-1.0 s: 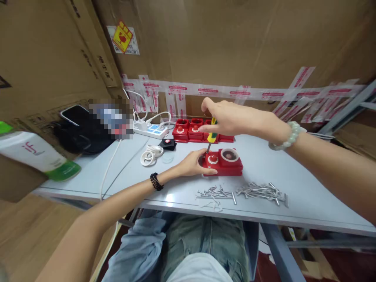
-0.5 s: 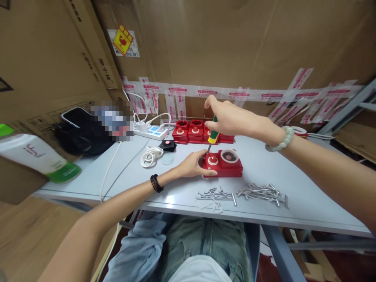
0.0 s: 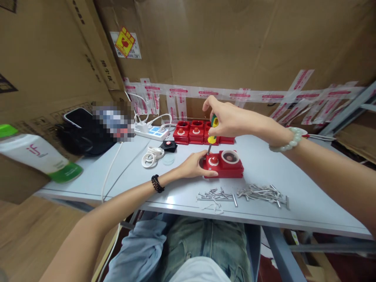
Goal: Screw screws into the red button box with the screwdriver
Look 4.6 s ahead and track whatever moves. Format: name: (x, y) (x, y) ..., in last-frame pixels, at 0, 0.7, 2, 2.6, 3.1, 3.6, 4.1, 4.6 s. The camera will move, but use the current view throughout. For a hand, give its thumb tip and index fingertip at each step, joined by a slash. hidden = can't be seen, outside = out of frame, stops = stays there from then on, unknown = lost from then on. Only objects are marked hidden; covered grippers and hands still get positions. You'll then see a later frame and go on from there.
green and yellow screwdriver: (213, 135) (214, 134) (214, 133) (212, 126) (231, 117) (217, 144) (219, 143) (217, 148)
silver screw: hidden hidden (208, 154) (207, 150) (214, 190) hidden hidden hidden
left hand: (219, 175)/(211, 162) (219, 175)/(211, 162) (209, 153)/(206, 154) (208, 149)/(206, 150) (216, 193)/(214, 191) (213, 175)/(214, 152) (215, 176)/(217, 156) (215, 176)/(215, 157)
right hand: (211, 132)/(204, 114) (212, 133)/(205, 116) (213, 132)/(204, 116) (207, 121)/(204, 107) (223, 112)/(226, 97) (213, 136)/(213, 132) (215, 135)/(217, 131) (209, 133)/(218, 134)

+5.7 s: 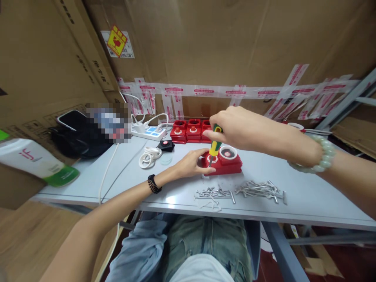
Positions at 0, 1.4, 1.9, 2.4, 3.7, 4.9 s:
right hand: (206, 135)/(218, 134) (212, 139)/(207, 134) (213, 142)/(201, 130) unknown

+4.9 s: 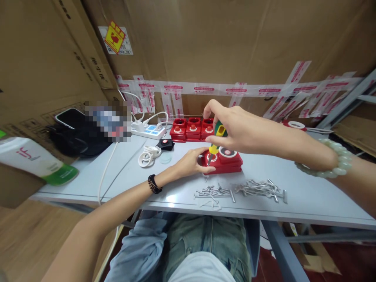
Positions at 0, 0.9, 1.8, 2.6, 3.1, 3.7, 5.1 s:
green and yellow screwdriver: (216, 143) (220, 132) (264, 126) (247, 148) (252, 146) (261, 142) (271, 142)
red button box cover: (223, 160) (224, 158) (224, 158) (224, 157) (225, 152) (231, 143) (240, 127)
white plastic ring: (229, 153) (230, 150) (230, 150) (228, 150) (231, 144) (238, 137) (249, 123)
silver screw: (209, 164) (209, 160) (210, 187) hidden hidden hidden hidden
left hand: (215, 169)/(213, 155) (211, 161)/(207, 162) (207, 185)/(210, 188) (219, 171)/(217, 145) (189, 192)/(193, 188) (216, 190)/(216, 189) (172, 140)/(170, 134)
right hand: (213, 140)/(205, 123) (218, 128)/(213, 109) (264, 110)/(276, 103) (237, 166)/(230, 145) (238, 160)/(234, 142) (243, 154)/(240, 136) (248, 140)/(250, 127)

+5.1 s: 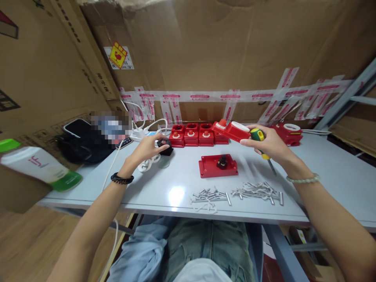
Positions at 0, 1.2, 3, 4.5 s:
green and yellow screwdriver: (261, 145) (255, 139) (225, 156) (239, 147)
red button box cover: (231, 132) (228, 137) (209, 146) (220, 146)
white plastic ring: (240, 127) (236, 131) (196, 145) (207, 144)
left hand: (170, 145)/(168, 140) (214, 151)/(214, 148) (200, 129)/(206, 148) (209, 156)/(206, 146)
right hand: (240, 143)/(242, 131) (235, 147)/(240, 132) (217, 152)/(204, 142) (216, 164)/(223, 131)

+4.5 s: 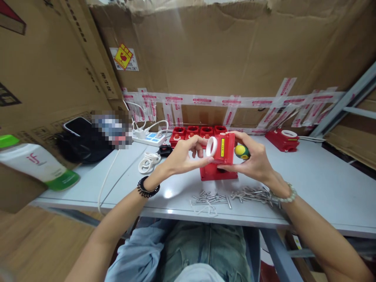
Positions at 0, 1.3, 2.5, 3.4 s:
green and yellow screwdriver: (241, 151) (239, 154) (242, 153) (251, 145)
white plastic ring: (211, 147) (210, 151) (136, 160) (138, 161)
left hand: (212, 159)/(209, 149) (211, 161)/(212, 142) (143, 164)/(142, 155) (222, 168)/(223, 133)
right hand: (218, 167)/(226, 135) (218, 167)/(222, 139) (221, 161)/(227, 136) (231, 156)/(236, 126)

